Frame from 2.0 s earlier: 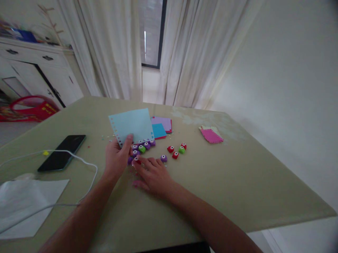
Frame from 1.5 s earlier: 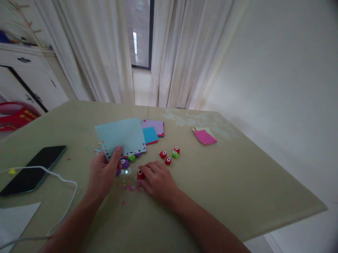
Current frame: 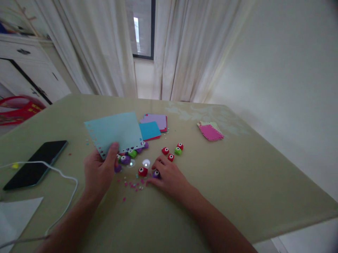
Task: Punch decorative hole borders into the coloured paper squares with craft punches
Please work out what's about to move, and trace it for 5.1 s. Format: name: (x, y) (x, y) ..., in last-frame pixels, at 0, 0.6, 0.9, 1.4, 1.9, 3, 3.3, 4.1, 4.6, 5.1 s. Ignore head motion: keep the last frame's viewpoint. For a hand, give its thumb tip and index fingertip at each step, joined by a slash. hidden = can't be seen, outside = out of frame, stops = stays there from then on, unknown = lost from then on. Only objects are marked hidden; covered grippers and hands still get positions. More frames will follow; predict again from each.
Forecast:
light blue paper square: (115, 133) (126, 138) (125, 136) (125, 137) (125, 137) (130, 140) (134, 142) (142, 146) (147, 148) (147, 149)
purple craft punch: (156, 174) (162, 158) (155, 165) (161, 159) (157, 166) (163, 152) (164, 151) (163, 151) (162, 156) (162, 157)
left hand: (118, 145)/(116, 162) (126, 148)/(124, 162) (125, 147)/(123, 161) (126, 147)/(124, 160) (125, 148)/(123, 162) (128, 152)/(126, 165) (131, 153)/(128, 166) (136, 156)/(133, 168) (142, 158)/(135, 169) (141, 158)/(135, 170)
right hand: (147, 182)/(151, 172) (160, 151)/(157, 155) (151, 168)/(150, 159) (158, 163)/(155, 157) (154, 168)/(154, 162) (168, 148)/(162, 146) (165, 151)/(164, 145) (164, 151)/(162, 148) (160, 155)/(160, 156) (160, 156)/(159, 155)

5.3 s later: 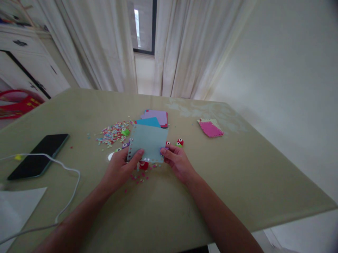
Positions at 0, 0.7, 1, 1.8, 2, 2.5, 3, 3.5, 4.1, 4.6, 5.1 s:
light blue paper square: (148, 143) (148, 144) (143, 140) (132, 133) (130, 133) (133, 135) (137, 137) (141, 138) (144, 141) (144, 142) (129, 132)
red craft punch: (144, 165) (144, 165) (144, 165) (143, 164) (147, 160) (181, 141) (187, 139) (174, 143) (170, 143) (170, 144) (156, 158)
left hand: (143, 152)/(136, 163) (144, 153)/(139, 164) (139, 148)/(135, 160) (130, 143)/(129, 155) (130, 143)/(128, 155) (132, 145)/(131, 156) (134, 146)/(133, 157) (137, 148)/(135, 159) (139, 150)/(137, 161) (139, 151)/(137, 161) (127, 143)/(123, 155)
right hand: (160, 150)/(159, 150) (159, 151)/(159, 151) (164, 144)/(163, 145) (145, 164)/(146, 155) (145, 163)/(145, 159) (184, 134)/(178, 132) (185, 134)/(186, 130) (171, 141)/(171, 136) (169, 143)/(168, 137) (167, 145)/(167, 139) (148, 163)/(150, 154)

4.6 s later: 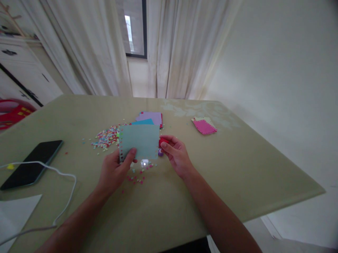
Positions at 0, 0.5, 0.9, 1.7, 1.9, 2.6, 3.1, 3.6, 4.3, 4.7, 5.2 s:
light blue paper square: (139, 142) (123, 133) (111, 128) (125, 133) (125, 134) (118, 129) (106, 126) (112, 130) (133, 145) (123, 141) (131, 143)
red craft punch: (164, 142) (151, 156) (149, 165) (153, 156) (152, 157) hidden hidden hidden (168, 145) stops
purple craft punch: hidden hidden (141, 141) (141, 141) (141, 141) (141, 141) (141, 141) (152, 156) (152, 151) (158, 147) (156, 146)
left hand: (135, 151)/(133, 161) (122, 144)/(119, 157) (112, 140)/(111, 153) (123, 143)/(119, 157) (124, 144)/(118, 158) (117, 141)/(114, 156) (106, 136)/(112, 146) (111, 139)/(116, 156) (140, 153)/(136, 166) (134, 149)/(128, 164) (139, 152)/(135, 164)
right hand: (161, 143)/(161, 138) (143, 161)/(145, 153) (143, 170)/(142, 162) (145, 160)/(149, 151) (144, 163)/(148, 154) (154, 154)/(152, 146) (150, 150)/(145, 141) (149, 157)/(148, 150) (150, 152)/(151, 149) (156, 144)/(157, 145) (155, 147)/(154, 143)

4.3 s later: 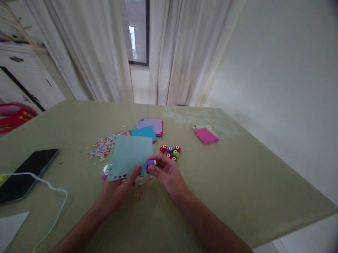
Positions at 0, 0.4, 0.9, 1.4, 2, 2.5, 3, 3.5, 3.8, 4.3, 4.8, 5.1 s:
light blue paper square: (131, 156) (121, 152) (130, 155) (132, 155) (133, 155) (137, 159) (139, 159) (140, 160) (140, 160) (140, 160) (140, 161) (137, 157)
purple craft punch: (151, 164) (157, 160) (156, 158) (156, 158) (157, 158) (154, 164) (154, 165) (155, 165) (154, 165) (155, 166) (156, 167) (158, 159)
left hand: (138, 166)/(134, 180) (132, 161)/(125, 178) (137, 164)/(132, 177) (139, 165)/(137, 175) (139, 165)/(136, 174) (143, 170)/(139, 178) (144, 171)/(140, 180) (145, 172)/(141, 181) (145, 173)/(140, 181) (145, 172)/(140, 180) (145, 172)/(142, 180) (142, 168)/(138, 177)
right hand: (148, 165)/(150, 161) (156, 156)/(157, 156) (154, 160)/(153, 154) (154, 160)/(155, 153) (153, 161)/(155, 153) (150, 166)/(151, 163) (150, 164)/(152, 167) (151, 165)/(154, 169) (150, 164)/(154, 169) (150, 164)/(155, 169) (148, 167)/(149, 168) (154, 160)/(157, 158)

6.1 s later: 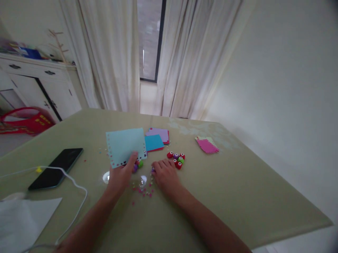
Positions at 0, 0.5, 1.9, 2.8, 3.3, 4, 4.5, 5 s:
light blue paper square: (126, 146) (142, 156) (148, 159) (149, 160) (152, 161) stops
purple craft punch: (154, 169) (169, 158) (171, 155) (170, 156) (171, 158) stops
left hand: (138, 153)/(137, 163) (151, 163)/(147, 177) (154, 166)/(151, 177) (155, 168)/(152, 176) (157, 171)/(153, 182) (158, 172)/(153, 181) stops
right hand: (153, 172)/(152, 167) (164, 160)/(163, 156) (169, 158)/(165, 156) (167, 159)/(166, 158) (167, 159)/(167, 163) (166, 159)/(165, 163) (165, 160)/(166, 164) (167, 158)/(168, 164)

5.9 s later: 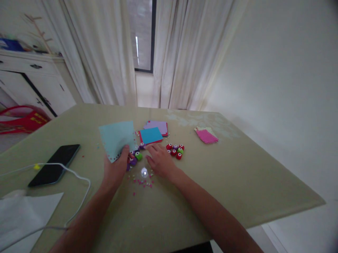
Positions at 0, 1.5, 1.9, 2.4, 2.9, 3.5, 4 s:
light blue paper square: (118, 139) (144, 144) (145, 144) (145, 144) (146, 144) (149, 147) (149, 146)
green craft punch: (138, 156) (167, 148) (165, 149) (163, 150) (164, 147) (163, 151) (162, 152)
left hand: (129, 146)/(130, 156) (150, 156)/(144, 168) (151, 158)/(146, 168) (150, 155)/(144, 166) (151, 157)/(147, 166) (150, 160)/(146, 166) (150, 159)/(143, 168)
right hand: (147, 156)/(144, 150) (161, 152)/(170, 148) (159, 153)/(169, 149) (157, 154)/(166, 150) (163, 147)/(168, 148) (162, 148)/(164, 155) (161, 149)/(163, 156)

